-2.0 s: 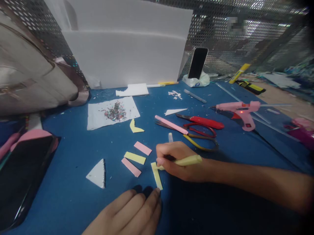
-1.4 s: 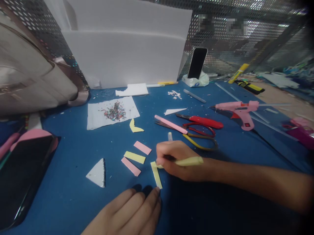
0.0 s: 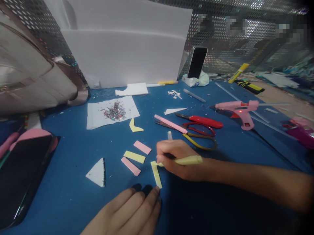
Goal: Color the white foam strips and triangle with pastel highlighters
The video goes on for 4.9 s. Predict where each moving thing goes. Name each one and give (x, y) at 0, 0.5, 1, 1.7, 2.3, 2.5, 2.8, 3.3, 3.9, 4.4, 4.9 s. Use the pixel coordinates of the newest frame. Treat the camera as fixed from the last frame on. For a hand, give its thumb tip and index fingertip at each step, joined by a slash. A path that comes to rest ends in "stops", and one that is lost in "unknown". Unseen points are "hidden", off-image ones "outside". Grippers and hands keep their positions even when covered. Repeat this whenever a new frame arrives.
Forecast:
pastel yellow highlighter: (183, 161) (185, 161) (185, 159) (186, 171) (184, 168) (182, 167) (184, 167) (183, 166) (182, 164) stops
right hand: (158, 155)/(168, 161) (160, 155)/(171, 162) (160, 154)/(172, 162) (160, 180)/(174, 179) (158, 178)/(170, 179) (158, 174)/(169, 177) (157, 175)/(169, 179) (157, 173)/(170, 179) (157, 169)/(167, 176) (157, 170)/(167, 176) (157, 171)/(168, 177)

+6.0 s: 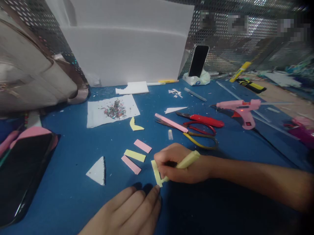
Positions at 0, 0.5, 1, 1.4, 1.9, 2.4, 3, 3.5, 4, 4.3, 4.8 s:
left hand: (149, 222)/(161, 204) (149, 220)/(160, 202) (149, 220)/(160, 204) (150, 219)/(160, 203) (149, 220)/(160, 202) (148, 218)/(159, 203) (150, 218)/(161, 201) (149, 217)/(160, 203) (153, 192)/(154, 178) (156, 190)/(153, 156) (156, 185)/(155, 147)

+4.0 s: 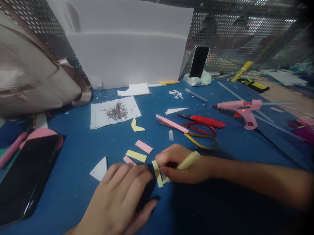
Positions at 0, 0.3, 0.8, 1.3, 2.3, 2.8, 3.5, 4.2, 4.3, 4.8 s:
left hand: (154, 191)/(155, 177) (157, 190)/(154, 156) (157, 185)/(155, 147) (156, 184)/(156, 148) stops

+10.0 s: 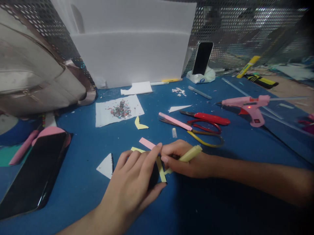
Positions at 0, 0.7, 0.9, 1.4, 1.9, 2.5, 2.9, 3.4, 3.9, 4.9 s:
pastel yellow highlighter: (185, 158) (185, 157) (185, 158) (185, 158) (184, 156) (184, 156) (185, 156) (184, 157) (184, 156) (193, 188)
left hand: (161, 177)/(161, 147) (161, 177)/(161, 146) (161, 177)/(160, 146) (160, 177)/(160, 146) (161, 178)/(160, 147) (161, 177)/(161, 146) (161, 177)/(160, 146) (162, 179)/(160, 147) (159, 178)/(160, 146) (154, 183)/(153, 149)
right hand: (161, 160)/(172, 168) (162, 157)/(172, 166) (161, 159)/(172, 166) (161, 158)/(172, 166) (161, 157)/(170, 165) (162, 157)/(170, 166) (161, 158)/(170, 167) (161, 160)/(173, 166) (161, 160)/(175, 167) (172, 198)/(173, 189)

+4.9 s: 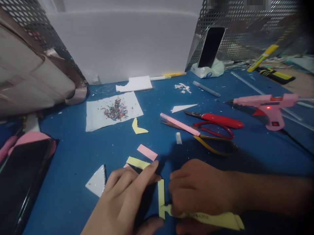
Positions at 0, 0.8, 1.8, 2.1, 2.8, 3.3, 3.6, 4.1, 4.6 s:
pastel yellow highlighter: (206, 217) (208, 219) (206, 205) (204, 197) (203, 207) (202, 198) (197, 182) (199, 189) (198, 190)
right hand: (179, 231)/(179, 216) (180, 230)/(183, 217) (176, 204)/(184, 206) (177, 200)/(185, 202) (176, 211)/(182, 211) (174, 203)/(180, 202) (171, 179)/(182, 181) (171, 192)/(177, 191) (170, 195)/(176, 191)

